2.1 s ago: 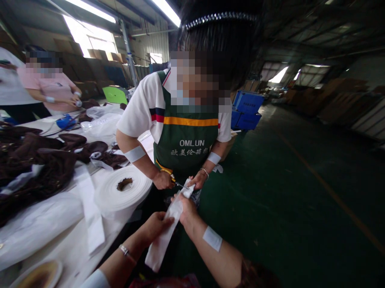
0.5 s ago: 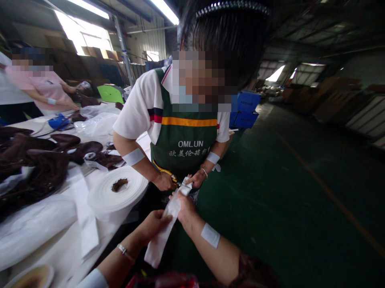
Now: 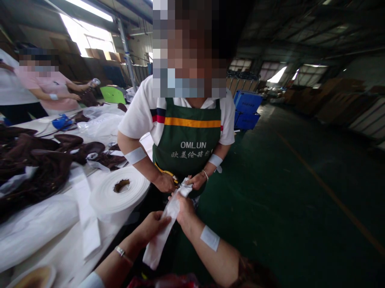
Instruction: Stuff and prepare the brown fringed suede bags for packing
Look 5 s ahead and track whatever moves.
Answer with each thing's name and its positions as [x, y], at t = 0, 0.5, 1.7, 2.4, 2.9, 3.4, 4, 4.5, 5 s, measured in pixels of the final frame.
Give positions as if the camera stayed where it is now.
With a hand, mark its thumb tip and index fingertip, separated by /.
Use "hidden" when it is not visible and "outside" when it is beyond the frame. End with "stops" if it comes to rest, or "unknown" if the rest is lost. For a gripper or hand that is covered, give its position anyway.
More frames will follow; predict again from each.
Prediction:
short white foam strip: [165, 225] [167, 225] [162, 225] [165, 223] [172, 216] [174, 211] [164, 222] [170, 211] [173, 201]
left hand: [174, 216]/[169, 224] [175, 217]/[170, 225] [168, 221]/[163, 225] [171, 217]/[166, 222] [170, 228]/[165, 229] [170, 227]/[165, 228] [169, 221]/[166, 224] [169, 227]/[165, 229] [167, 220]/[164, 225]
right hand: [176, 192]/[176, 191] [177, 193]/[177, 192] [170, 193]/[171, 192] [174, 191]/[174, 190] [176, 194]/[175, 194] [176, 193]/[175, 194] [172, 191]/[172, 191] [169, 192]/[169, 193] [163, 189]/[166, 182]

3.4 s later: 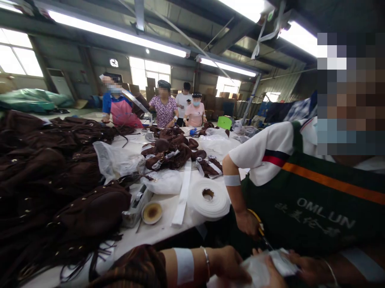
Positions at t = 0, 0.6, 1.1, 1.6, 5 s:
short white foam strip: [256, 270] [243, 269] [254, 267] [260, 257] hidden
left hand: [248, 285]/[241, 277] [250, 276]/[244, 275] [248, 284]/[242, 278] [243, 271]/[238, 271] [174, 145]/[175, 147]
right hand: [266, 253]/[260, 250] [263, 245]/[262, 244] [261, 242]/[258, 243] [255, 232]/[259, 226] unknown

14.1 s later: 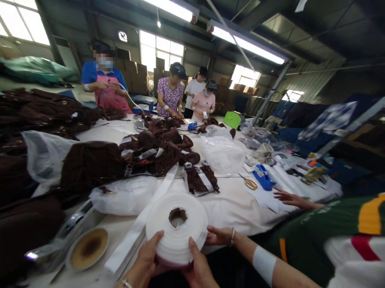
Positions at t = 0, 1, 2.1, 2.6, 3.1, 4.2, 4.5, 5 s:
white foam roll: [177, 225] [217, 237] [246, 208] stops
brown fringed suede bag: [141, 156] [141, 156] [141, 156] [144, 153] [162, 174] [170, 212] [171, 212] [172, 214]
left hand: [162, 231]/[164, 230] [142, 249]/[140, 231] [129, 176]/[132, 164] [132, 153]/[130, 152] [149, 164]/[145, 164] [182, 199]/[184, 195] [180, 202]/[181, 205] [183, 208]/[184, 207]
right hand: [205, 233]/[200, 231] [232, 214]/[227, 208] [238, 196]/[238, 192] [216, 199]/[221, 192] [196, 182]/[197, 178] [186, 201]/[189, 191] [190, 206]/[189, 193] [191, 202]/[190, 192]

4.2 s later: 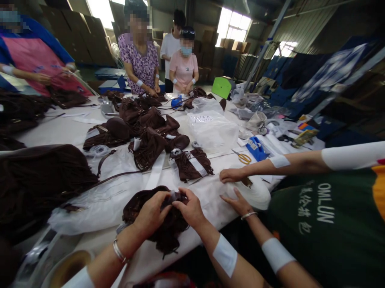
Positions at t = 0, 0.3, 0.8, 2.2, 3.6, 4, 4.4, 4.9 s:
brown fringed suede bag: [158, 218] [159, 216] [161, 218] [162, 222] [162, 234] [166, 223] [167, 222] [166, 229]
left hand: [169, 203]/[171, 198] [168, 205]/[170, 207] [172, 211]/[174, 209] [133, 205]/[139, 197] [162, 224]/[165, 217] [140, 219]/[135, 196] [152, 207]/[153, 189] [146, 223]/[146, 219]
right hand: [175, 203]/[178, 189] [181, 206]/[177, 191] [181, 202]/[180, 190] [186, 200]/[184, 199] [180, 223]/[172, 209] [191, 212]/[185, 201] [192, 213]/[184, 202] [202, 177]/[203, 178]

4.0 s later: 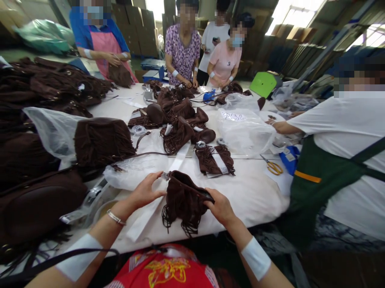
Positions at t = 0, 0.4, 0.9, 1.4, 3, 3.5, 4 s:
brown fringed bag with white band: [215, 159] [215, 159] [215, 159] [215, 147] [215, 167] stops
left hand: [164, 190]/[162, 171] [175, 185]/[178, 170] [170, 195]/[169, 193] [169, 199]/[167, 198] [165, 205]/[167, 202] [157, 209]/[161, 188] [148, 182]/[145, 173]
right hand: [207, 200]/[203, 189] [208, 201]/[202, 189] [224, 172]/[224, 174] [225, 144]/[225, 146] [226, 184]/[227, 183] [205, 195]/[205, 192] [203, 188]/[202, 187]

